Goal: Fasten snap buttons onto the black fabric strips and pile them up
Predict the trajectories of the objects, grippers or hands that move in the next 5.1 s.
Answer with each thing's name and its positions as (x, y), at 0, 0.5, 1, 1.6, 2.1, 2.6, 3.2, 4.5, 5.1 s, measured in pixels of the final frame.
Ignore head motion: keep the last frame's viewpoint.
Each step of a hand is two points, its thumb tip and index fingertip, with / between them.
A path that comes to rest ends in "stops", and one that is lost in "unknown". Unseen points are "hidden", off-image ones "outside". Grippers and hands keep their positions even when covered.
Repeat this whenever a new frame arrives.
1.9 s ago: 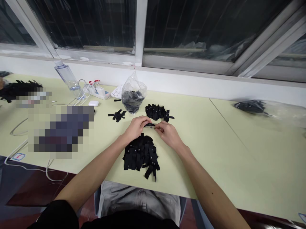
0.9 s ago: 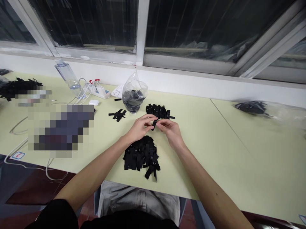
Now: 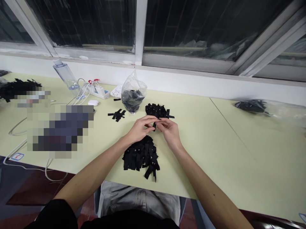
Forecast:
left hand: (153, 128)/(161, 121) (155, 127)/(161, 122) (154, 123)/(157, 122) (152, 120)/(153, 116) (152, 127)/(152, 127) (152, 127)/(152, 127) (148, 128)/(152, 128) (154, 123)/(155, 123) (156, 125)/(157, 123)

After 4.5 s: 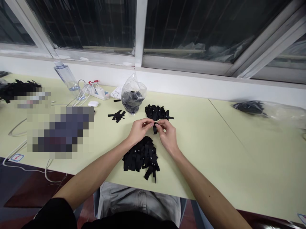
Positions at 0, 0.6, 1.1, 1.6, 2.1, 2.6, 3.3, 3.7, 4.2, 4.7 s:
black fabric strip: (155, 127) (157, 128) (155, 128) (161, 109) hidden hidden hidden hidden hidden hidden
black fabric strip: hidden hidden hidden hidden hidden hidden (145, 133) (154, 126) stops
left hand: (154, 124)/(155, 124) (156, 126)/(157, 124) (155, 126)/(155, 123) (150, 124)/(151, 116) (144, 119)/(145, 111) (143, 119)/(146, 112) (147, 120)/(149, 116) (155, 127)/(155, 127) (151, 123)/(152, 123) (153, 125)/(155, 125)
right hand: (157, 124)/(157, 126) (159, 125)/(157, 126) (157, 124)/(156, 127) (163, 108)/(161, 109) (150, 131)/(148, 131) (145, 133)/(143, 135) (147, 130)/(145, 132) (160, 122)/(157, 121) (157, 123)/(157, 120) (158, 122)/(156, 126)

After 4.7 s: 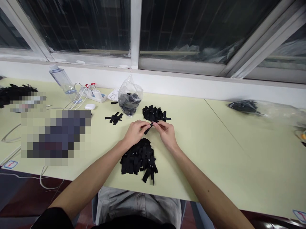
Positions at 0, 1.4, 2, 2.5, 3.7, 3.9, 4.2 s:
left hand: (150, 126)/(152, 127) (149, 126)/(152, 125) (149, 126)/(151, 126) (149, 124)/(152, 124) (150, 128)/(153, 131) (150, 129)/(152, 133) (150, 130)/(151, 134)
right hand: (155, 123)/(153, 128) (154, 126)/(152, 126) (153, 127)/(151, 127) (154, 126)/(153, 127) (152, 128)/(153, 129) stops

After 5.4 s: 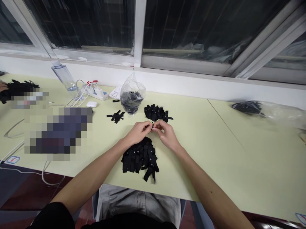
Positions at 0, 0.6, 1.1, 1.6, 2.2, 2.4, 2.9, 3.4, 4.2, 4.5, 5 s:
black fabric strip: (153, 125) (151, 125) (143, 127) (144, 123) (146, 122) (149, 122) (153, 123) (154, 123) stops
left hand: (152, 127)/(152, 132) (151, 125)/(154, 128) (150, 127)/(151, 127) (147, 124)/(150, 124) (148, 123)/(153, 120) (150, 125)/(154, 119) (153, 128)/(156, 119) (154, 129)/(157, 120) (154, 129)/(157, 120) (155, 130)/(159, 121) (151, 128)/(151, 127)
right hand: (154, 129)/(154, 129) (153, 128)/(152, 129) (156, 127)/(156, 128) (155, 128)/(152, 129) (154, 130)/(153, 131) (154, 128)/(153, 128) (155, 126)/(155, 125) (154, 125)/(157, 125) (154, 125)/(156, 124) (155, 125)/(155, 124) (162, 121)/(162, 119)

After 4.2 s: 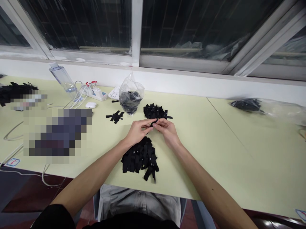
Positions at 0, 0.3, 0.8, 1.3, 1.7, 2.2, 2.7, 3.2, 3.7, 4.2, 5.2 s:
small black snap button ring: (149, 130) (149, 130) (149, 130) (148, 128) (148, 125) (147, 123) hidden hidden hidden hidden hidden
left hand: (153, 129)/(156, 120) (154, 129)/(158, 121) (150, 127)/(150, 127) (150, 130)/(148, 130) (147, 129)/(149, 130) (147, 124)/(149, 125) (152, 124)/(154, 124) (152, 124)/(153, 124) (152, 125)/(154, 124) (152, 123)/(153, 123) (154, 126)/(154, 124)
right hand: (154, 125)/(155, 123) (154, 124)/(154, 124) (161, 120)/(161, 118) (156, 124)/(156, 122) stops

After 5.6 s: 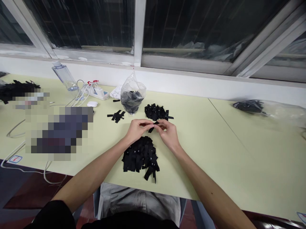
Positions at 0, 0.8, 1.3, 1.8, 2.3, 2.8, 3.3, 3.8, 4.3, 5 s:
black fabric strip: (153, 127) (154, 128) (153, 128) (154, 124) (153, 125) (154, 125) (153, 126) (153, 125) (156, 123) (158, 106)
right hand: (155, 126)/(155, 124) (155, 126)/(156, 127) (155, 126)/(156, 128) (156, 124)/(156, 128) (157, 123)/(156, 124) (162, 120)/(159, 122) (159, 121)/(158, 119) (154, 126)/(156, 121) (163, 119)/(160, 123) (159, 103)/(157, 106)

